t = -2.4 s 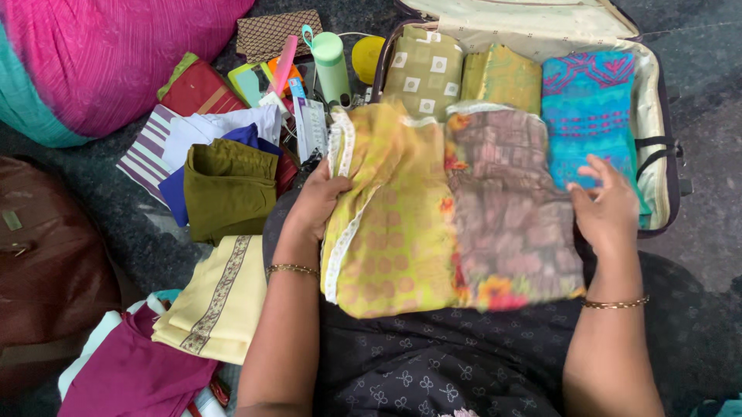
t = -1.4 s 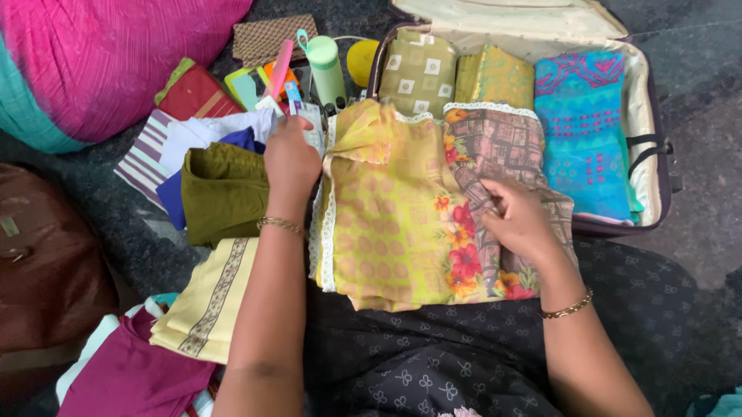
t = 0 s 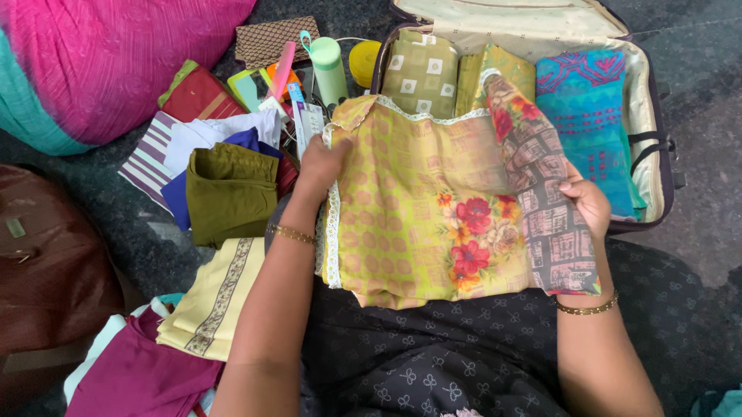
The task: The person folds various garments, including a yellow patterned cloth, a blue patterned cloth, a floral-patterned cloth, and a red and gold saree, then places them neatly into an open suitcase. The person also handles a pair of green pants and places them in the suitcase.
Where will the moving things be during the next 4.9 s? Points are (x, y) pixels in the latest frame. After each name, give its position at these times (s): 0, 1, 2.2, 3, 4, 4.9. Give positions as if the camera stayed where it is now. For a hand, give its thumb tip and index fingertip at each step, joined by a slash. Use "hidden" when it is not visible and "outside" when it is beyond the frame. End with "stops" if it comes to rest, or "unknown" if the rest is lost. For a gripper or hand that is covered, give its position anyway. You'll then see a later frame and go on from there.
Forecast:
yellow and brown floral cloth with lace trim: (452, 203) (433, 205) (416, 205) (412, 200) (409, 200) (411, 194)
left hand: (347, 138)/(337, 138) (331, 127)/(343, 138) (356, 152)/(356, 147) (349, 149)/(349, 148) (386, 249)/(373, 189) (449, 291)/(456, 249)
right hand: (568, 187)/(545, 149) (507, 191)/(485, 155) (481, 173)/(489, 143) (512, 104)/(535, 85) (482, 281)/(469, 249) (474, 295)/(480, 241)

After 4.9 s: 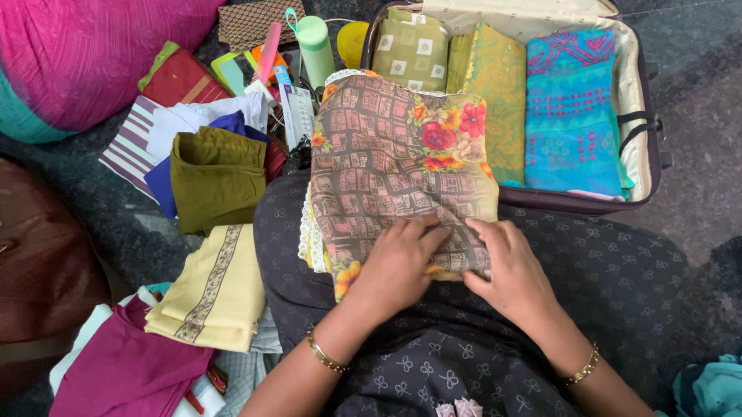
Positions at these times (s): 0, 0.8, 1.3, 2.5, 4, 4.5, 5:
yellow and brown floral cloth with lace trim: (400, 174) (402, 180) (399, 180) (439, 196) (453, 245) (449, 230) (429, 218)
left hand: (439, 270)/(446, 228) (478, 294)/(475, 227) (452, 256)/(463, 219) (320, 116)/(342, 108) (334, 226)/(349, 205) (334, 192)/(328, 197) (355, 218)/(330, 177)
right hand: (464, 273)/(470, 220) (498, 260)/(495, 236) (489, 217)/(482, 162) (528, 109)/(526, 87) (396, 349)/(370, 259) (402, 270)/(397, 215) (445, 198)/(429, 188)

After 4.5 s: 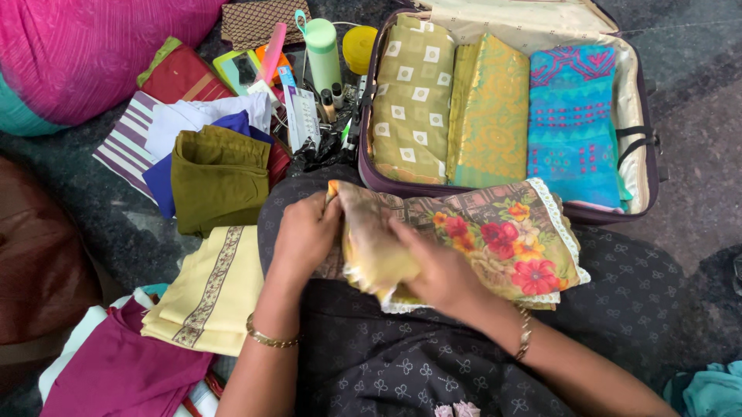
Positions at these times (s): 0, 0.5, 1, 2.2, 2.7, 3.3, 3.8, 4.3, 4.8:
yellow and brown floral cloth with lace trim: (452, 241) (434, 228) (444, 235) (562, 120) (464, 96) (425, 84) (423, 101) (418, 108) (413, 101)
left hand: (339, 200)/(332, 204) (361, 226)/(338, 184) (357, 219)/(327, 175) (479, 207)/(494, 169) (433, 165)/(429, 131) (405, 153)/(402, 104) (444, 183)/(414, 188) (453, 221)/(422, 194) (451, 219)/(422, 196)
right hand: (404, 279)/(400, 224) (449, 209)/(433, 199) (374, 293)/(388, 213) (627, 47)/(615, 41) (497, 45)/(486, 29) (450, 63)/(487, 38) (401, 80)/(417, 2) (399, 79)/(401, 38) (391, 63)/(402, 34)

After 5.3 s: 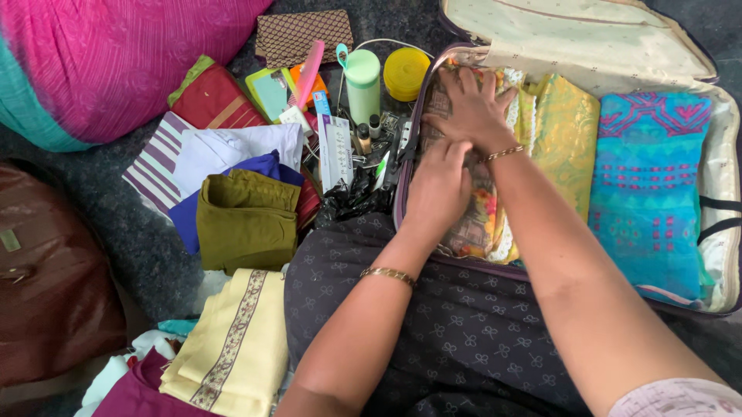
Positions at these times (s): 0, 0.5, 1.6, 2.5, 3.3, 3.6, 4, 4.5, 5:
yellow and brown floral cloth with lace trim: (473, 168) (467, 152) (473, 145) stops
red and gold saree: (220, 104) (220, 104) (220, 104) (220, 104) (220, 104) (242, 117) (244, 113) (244, 114) (247, 125)
pale lavender-white cloth: (232, 147) (232, 147) (232, 147) (219, 145) (192, 162) (232, 177) stops
olive green garment: (247, 221) (247, 221) (247, 221) (247, 221) (206, 234) (254, 224) stops
left hand: (462, 169)/(464, 145) (506, 224)/(489, 165) (405, 151)/(405, 132) (306, 130)/(285, 116) (238, 151)/(222, 156) (301, 157)/(259, 141) (295, 159)/(276, 155) (299, 160)/(278, 149) (273, 155)/(247, 145)
right hand: (424, 120)/(444, 69) (456, 118)/(475, 67) (422, 176)/(415, 149) (347, 179)/(338, 144) (351, 176)/(343, 145) stops

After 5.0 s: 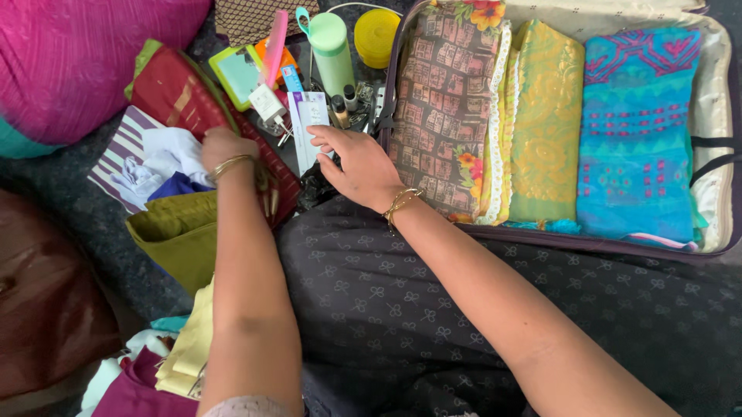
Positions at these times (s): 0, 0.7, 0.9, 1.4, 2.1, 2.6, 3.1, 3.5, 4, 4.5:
red and gold saree: (203, 116) (130, 139) (150, 160) (342, 253) (478, 197) (514, 233) (521, 235) (524, 229) (517, 224) (523, 227)
left hand: (243, 143)/(214, 136) (43, 159)/(16, 105) (38, 201)/(18, 128) (191, 226)/(242, 140) (385, 210)/(375, 161) (421, 249)/(392, 192) (416, 214)/(384, 185) (430, 229)/(386, 192) (432, 237)/(383, 198) (427, 237)/(370, 191)
right hand: (321, 161)/(310, 128) (318, 157)/(306, 129) (313, 161)/(301, 135) (407, 155)/(371, 144) (569, 193)/(556, 162) (583, 270)/(608, 197) (574, 260)/(609, 212) (559, 255)/(594, 202) (594, 227)/(605, 192) (589, 238)/(586, 195)

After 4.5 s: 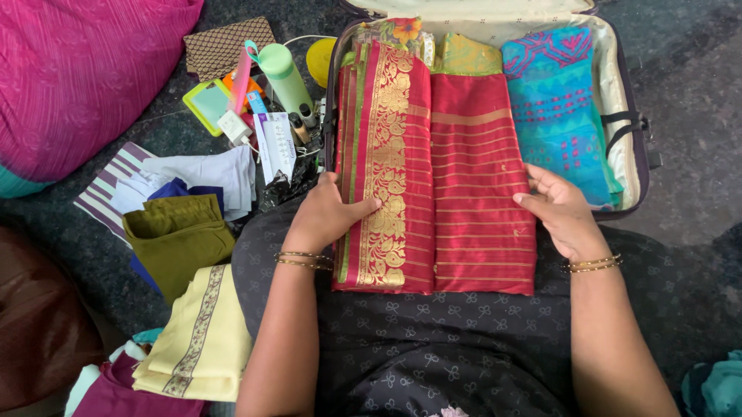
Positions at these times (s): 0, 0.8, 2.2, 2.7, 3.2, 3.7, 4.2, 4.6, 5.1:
left hand: (377, 205)/(331, 176) (389, 211)/(341, 185) (367, 145)/(344, 122) (337, 143)/(331, 132) (370, 151)/(367, 131) (413, 187)/(417, 142) (401, 160)/(379, 120) (379, 144)/(362, 114) (382, 145)/(362, 119)
right hand: (515, 198)/(512, 164) (516, 196)/(511, 165) (512, 190)/(510, 163) (509, 198)/(513, 161) (488, 189)/(493, 158) (443, 191)/(434, 157) (486, 144)/(487, 129) (487, 140)/(480, 123) (462, 155)/(450, 123)

